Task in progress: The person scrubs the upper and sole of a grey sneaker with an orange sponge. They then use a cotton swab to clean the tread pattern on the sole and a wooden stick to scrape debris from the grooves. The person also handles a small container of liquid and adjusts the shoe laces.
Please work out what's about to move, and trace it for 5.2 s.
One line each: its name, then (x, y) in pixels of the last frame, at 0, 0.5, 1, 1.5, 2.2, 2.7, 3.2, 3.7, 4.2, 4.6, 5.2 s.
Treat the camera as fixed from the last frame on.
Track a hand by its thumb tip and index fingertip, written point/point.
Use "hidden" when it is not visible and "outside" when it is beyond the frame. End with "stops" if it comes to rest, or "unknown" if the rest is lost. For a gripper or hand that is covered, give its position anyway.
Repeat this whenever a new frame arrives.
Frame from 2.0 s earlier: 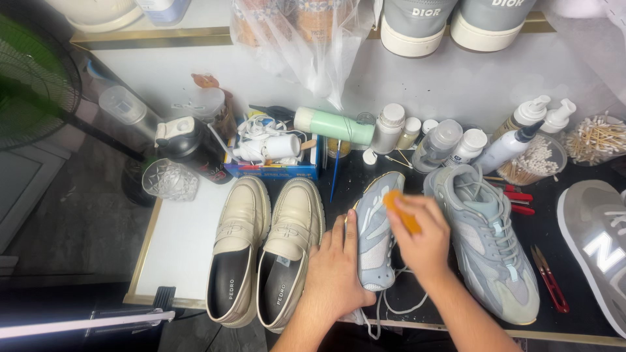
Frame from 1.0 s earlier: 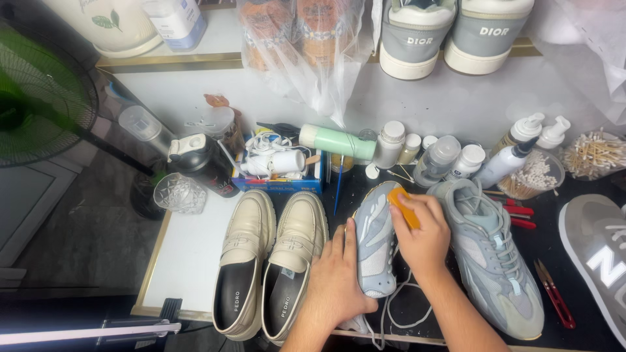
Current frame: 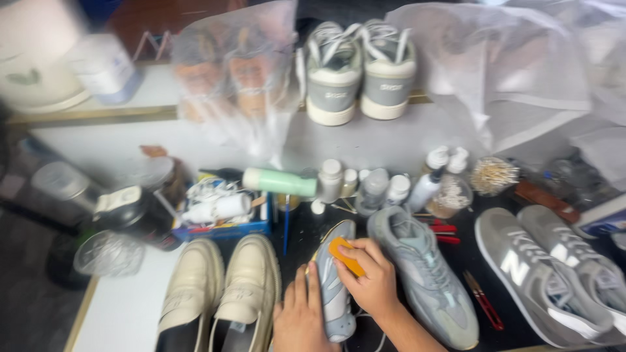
grey-blue sneaker: (334, 281) (336, 262) (364, 260) (368, 271) (354, 273) (359, 277) (362, 279) (366, 272) (371, 271) (363, 261) (350, 276)
orange scrub brush: (346, 256) (377, 265) (394, 265) (392, 272) (389, 281) (393, 277) (395, 276) (404, 276) (409, 275) (391, 278) (378, 305)
left hand: (330, 343)/(308, 259) (344, 329)/(297, 255) (373, 339)/(343, 264) (394, 336)/(361, 268) (327, 316)/(330, 267) (317, 302)/(320, 261) (344, 269)/(353, 258) (329, 341)/(315, 322) (263, 278)/(255, 278) (360, 319)/(340, 269) (319, 314)/(313, 268)
right hand: (339, 257)/(343, 245) (370, 271)/(366, 257) (391, 281)/(384, 262) (388, 258)/(372, 250) (389, 275)/(369, 265) (386, 293)/(365, 271) (385, 289)/(369, 268) (392, 288)/(378, 258) (396, 285)/(382, 256) (374, 284)/(372, 270) (359, 309)/(368, 312)

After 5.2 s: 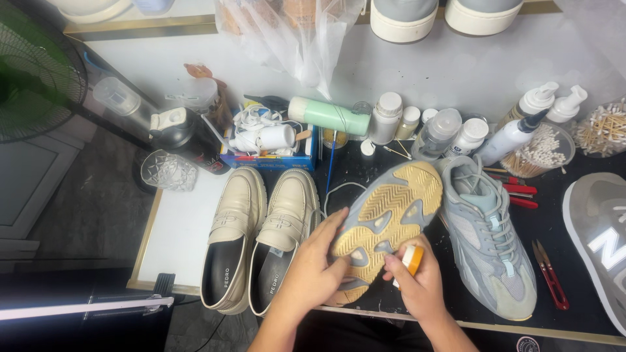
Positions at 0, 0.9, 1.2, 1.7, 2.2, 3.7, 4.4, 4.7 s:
grey-blue sneaker: (383, 223) (386, 206) (381, 204) (382, 200) (385, 201) (386, 205) (399, 208) (395, 208)
grey-blue sneaker: (487, 235) (487, 235) (487, 235) (487, 235) (487, 235) (483, 216) outside outside
orange scrub brush: (411, 262) (403, 222) (437, 219) (428, 226) (429, 238) stops
left hand: (344, 258)/(342, 210) (381, 260)/(344, 190) (373, 256)/(334, 185) (374, 258)/(330, 192) (373, 259)/(337, 199) (374, 263)/(338, 211) (381, 264)/(359, 212) (378, 262)/(359, 209)
right hand: (388, 257)/(397, 261) (395, 227)/(409, 203) (427, 223)/(443, 201) (422, 239)/(441, 216) (417, 245)/(437, 222) (456, 251)/(521, 209) outside outside

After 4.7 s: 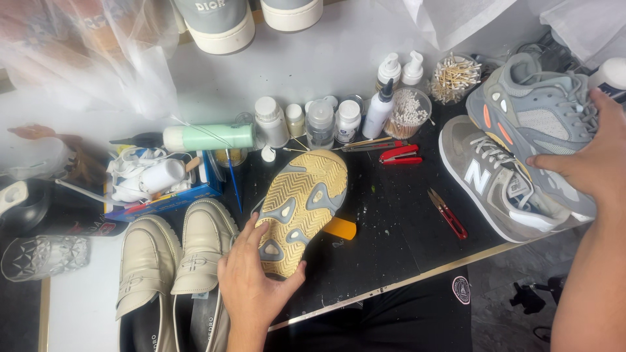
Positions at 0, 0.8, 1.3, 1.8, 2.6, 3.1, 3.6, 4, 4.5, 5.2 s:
grey-blue sneaker: (298, 210) (317, 204) (382, 224) (389, 220) (393, 218) (390, 217) (389, 218) stops
grey-blue sneaker: (538, 127) (487, 118) stops
left hand: (300, 266)/(263, 224) (323, 269)/(272, 227) (334, 281)/(310, 228) (344, 264)/(327, 196) (233, 296)/(240, 280) (355, 263)/(355, 255) (338, 271)/(351, 262) (322, 256)/(310, 221) (312, 243)/(311, 243) (342, 264)/(336, 254)
right hand: (532, 163)/(599, 97) (373, 238)/(382, 189) (392, 203)/(357, 193) (392, 191)/(351, 186) (396, 198)/(369, 188) (391, 199)/(364, 189) (385, 202)/(363, 191) (392, 198)/(358, 193) (384, 201)/(358, 195) (380, 202)/(360, 194)

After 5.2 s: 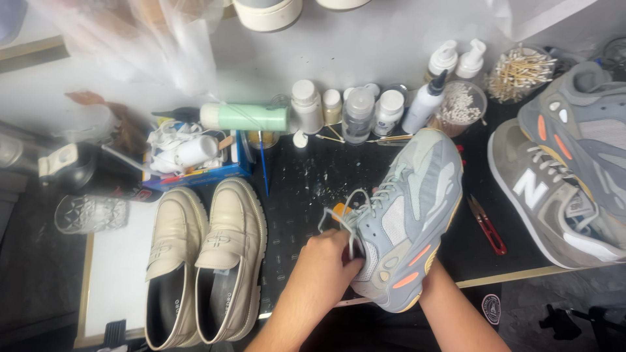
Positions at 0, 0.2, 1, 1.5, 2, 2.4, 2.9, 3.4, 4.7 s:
grey-blue sneaker: (409, 221) (408, 222) (421, 217) (420, 220) (407, 220) (394, 218) (370, 211) (379, 205) (383, 198)
left hand: (358, 261)/(352, 250) (363, 260)/(365, 256) (355, 219)/(353, 209) (363, 238)/(357, 239) (352, 262)/(365, 255) (347, 258)/(351, 252) (330, 243)/(335, 238) (321, 268)/(327, 263) (358, 256)/(347, 245)
right hand: (405, 200)/(385, 189) (405, 201)/(384, 188) (429, 200)/(392, 187) (426, 199)/(396, 184) (402, 200)/(383, 189) (400, 198)/(386, 187) (406, 212)/(405, 191) (389, 214)/(377, 199) (354, 263)/(348, 228)

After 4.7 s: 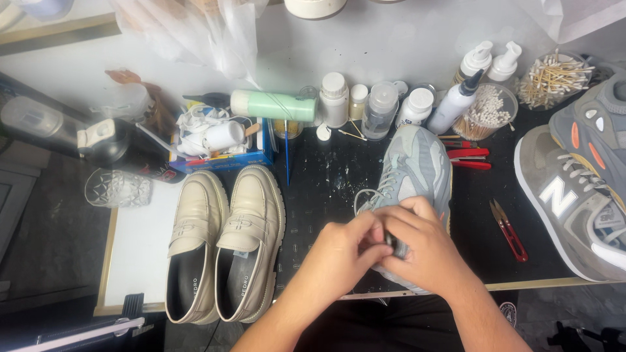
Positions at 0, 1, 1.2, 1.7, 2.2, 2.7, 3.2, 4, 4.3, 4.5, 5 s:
grey-blue sneaker: (413, 196) (431, 207) (434, 205) (434, 203) (434, 203) (435, 203) (432, 205) (437, 206) (441, 207) (434, 206) (434, 206)
clear tub of white cotton swabs: (486, 111) (486, 111) (486, 111) (486, 111) (502, 114) (494, 126) stops
small clear plastic cup: hidden hidden hidden hidden hidden hidden hidden hidden hidden (557, 86) (371, 209)
left hand: (385, 251)/(375, 239) (436, 256)/(438, 250) (432, 272)/(440, 258) (429, 284)/(438, 271) (428, 286)/(436, 268) (428, 287)/(438, 267) (431, 281)/(435, 269) (431, 286)/(445, 268) (425, 298)/(448, 270) (410, 286)/(430, 265) (376, 224)/(361, 184)
right hand: (379, 258)/(375, 223) (462, 277)/(457, 248) (468, 274)/(467, 258) (494, 171)/(534, 144) (483, 130)/(553, 90) (539, 101)/(533, 90) (513, 84)/(515, 72) (510, 100)/(520, 85) (537, 107)/(539, 77) (562, 97)/(591, 81) (390, 216)/(388, 194)

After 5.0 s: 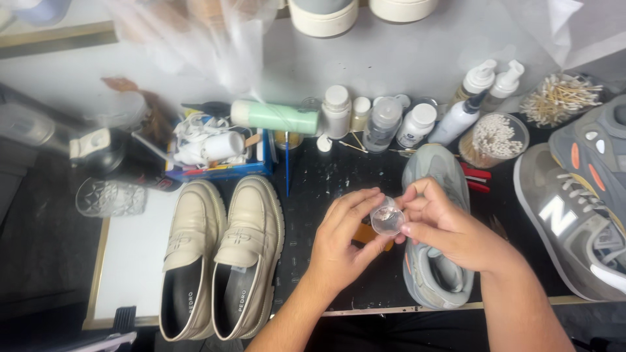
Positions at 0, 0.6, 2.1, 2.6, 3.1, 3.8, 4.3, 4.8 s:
small clear plastic cup: (387, 218) (350, 195) (331, 194) (337, 195) (339, 196) stops
red thread snips: (499, 230) (519, 234) hidden hidden hidden hidden hidden hidden
left hand: (393, 234)/(381, 194) (357, 208)/(341, 182) (344, 200)/(323, 185) (349, 203)/(332, 187) (350, 202)/(333, 186) (352, 203)/(335, 187) stops
right hand: (405, 225)/(403, 202) (506, 250)/(531, 233) (355, 201)/(350, 194) (358, 203)/(351, 195) stops

